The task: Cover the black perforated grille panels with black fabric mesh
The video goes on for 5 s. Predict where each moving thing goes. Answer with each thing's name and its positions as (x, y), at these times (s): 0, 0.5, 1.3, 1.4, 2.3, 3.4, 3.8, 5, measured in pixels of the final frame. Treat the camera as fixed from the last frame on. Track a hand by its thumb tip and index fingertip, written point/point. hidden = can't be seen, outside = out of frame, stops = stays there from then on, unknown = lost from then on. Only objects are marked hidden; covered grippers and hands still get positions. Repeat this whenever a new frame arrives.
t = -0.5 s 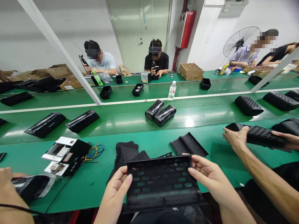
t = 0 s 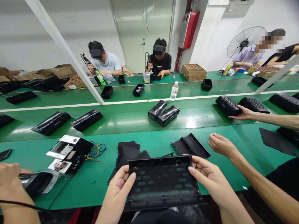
black perforated grille panel: (162, 182) (157, 178) (148, 170) (151, 171) (152, 179) (152, 180) (152, 179) (148, 173)
black fabric mesh sheet: (162, 184) (157, 179) (167, 160) (152, 171) (152, 180) (152, 181) (152, 180) (141, 185)
left hand: (135, 175)/(136, 168) (136, 168)/(144, 169) (134, 164)/(139, 164) (140, 165)/(145, 167) (129, 170)/(137, 171) (125, 170)/(135, 166) (127, 169)/(134, 167) unknown
right hand: (190, 168)/(186, 160) (179, 162)/(177, 165) (168, 156)/(173, 166) (153, 165)/(155, 176) (172, 165)/(174, 163) (173, 165)/(176, 164) (175, 161)/(180, 167) (159, 175)/(164, 156)

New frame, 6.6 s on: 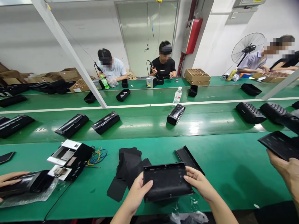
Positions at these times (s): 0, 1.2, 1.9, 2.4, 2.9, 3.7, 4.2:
black perforated grille panel: (167, 182) (205, 160) (207, 159) stops
black fabric mesh sheet: (167, 183) (205, 160) (207, 159) stops
black perforated grille panel: hidden (163, 190) (163, 190) (163, 190) (163, 190) (163, 190) (163, 180)
black fabric mesh sheet: hidden (138, 180) (140, 191) (174, 157) (172, 169) (162, 193) (163, 185)
left hand: (153, 180)/(153, 169) (132, 183)/(132, 186) (134, 190)/(128, 196) (126, 181)/(120, 190) (143, 179)/(140, 171) (142, 183)/(148, 178) (151, 185)/(148, 192)
right hand: (185, 176)/(180, 169) (209, 164)/(213, 160) (148, 181)/(150, 188) (187, 158)/(185, 159) (185, 166)/(180, 164) (181, 178)/(174, 177) (173, 175)/(176, 177)

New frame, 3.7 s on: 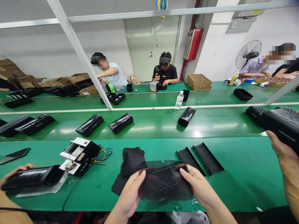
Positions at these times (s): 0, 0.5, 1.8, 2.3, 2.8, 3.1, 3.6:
black perforated grille panel: (164, 180) (165, 177) (163, 174) (164, 173) (163, 172) (165, 172) (189, 169)
black fabric mesh sheet: (164, 182) (164, 182) (162, 176) (163, 176) (163, 175) (165, 175) (189, 170)
left hand: (146, 172)/(151, 170) (154, 182)/(151, 188) (138, 172)/(134, 165) (140, 172)/(135, 165) (141, 172)/(139, 165) (145, 173)/(142, 165) (142, 170)/(141, 167)
right hand: (180, 169)/(175, 169) (174, 173)/(177, 175) (190, 169)/(186, 164) (188, 170)/(185, 165) (187, 169)/(183, 164) (189, 170)/(183, 165) (204, 187)/(203, 183)

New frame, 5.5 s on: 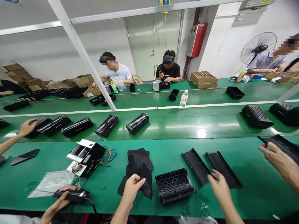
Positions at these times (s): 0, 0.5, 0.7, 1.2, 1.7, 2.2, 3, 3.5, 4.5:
black perforated grille panel: (174, 184) (174, 184) (174, 184) (174, 184) (174, 184) (174, 184) (174, 184) (174, 184) (170, 178)
black fabric mesh sheet: (142, 179) (155, 183) (157, 178) (141, 177) (138, 178) (163, 186) (170, 190) (208, 175) (170, 180)
black fabric mesh sheet: hidden (160, 182) (165, 174) (167, 158) stops
left hand: (146, 178)/(139, 183) (156, 185)/(149, 185) (149, 181)/(143, 182) (135, 176)/(136, 176) (135, 179)/(133, 184) (152, 175)/(150, 177) (151, 174)/(152, 166) (159, 186)/(157, 181) (150, 174)/(154, 175)
right hand: (206, 175)/(209, 171) (164, 179)/(168, 185) (174, 167)/(176, 173) (176, 154)/(178, 158) (174, 157)/(175, 156) (171, 185)/(165, 176) (190, 176)/(183, 169) (208, 171)/(206, 171) (188, 174)/(186, 169)

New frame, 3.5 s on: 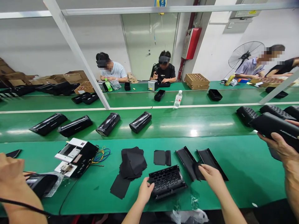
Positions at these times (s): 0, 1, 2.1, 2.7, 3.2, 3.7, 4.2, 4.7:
black perforated grille panel: (167, 181) (163, 175) (175, 162) (199, 159) (223, 156) stops
black fabric mesh sheet: (199, 171) (163, 177) (174, 163) (199, 160) (223, 156) stops
black fabric mesh sheet: (162, 157) (162, 157) (162, 157) (162, 157) (159, 157) (158, 169) (160, 193) (163, 195)
left hand: (153, 184)/(150, 179) (144, 171)/(148, 173) (151, 166)/(151, 166) (157, 161)/(154, 158) (159, 156)/(160, 158) (155, 168)/(154, 167) (150, 180)/(152, 174) (147, 182)/(152, 175)
right hand: (198, 168)/(197, 168) (180, 170)/(178, 167) (193, 165)/(191, 162) unknown

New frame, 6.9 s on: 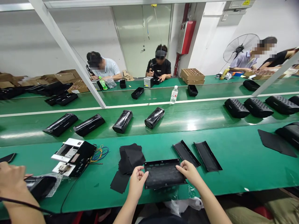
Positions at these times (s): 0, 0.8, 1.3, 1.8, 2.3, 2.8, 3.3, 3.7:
black fabric mesh sheet: (164, 175) (177, 159) (200, 155) (222, 152) stops
black perforated grille panel: (164, 174) (176, 159) (199, 155) (222, 151) stops
black fabric mesh sheet: hidden hidden (132, 158) (135, 162) (155, 174) (173, 179) (170, 183) (167, 183)
left hand: (148, 171)/(144, 169) (141, 163)/(140, 161) (131, 164)/(127, 164) (138, 160)/(136, 158) (143, 162)/(149, 155) (150, 175)/(153, 166) (146, 185)/(150, 173) (145, 183)/(150, 171)
right hand: (177, 166)/(182, 169) (195, 161)/(193, 158) unknown

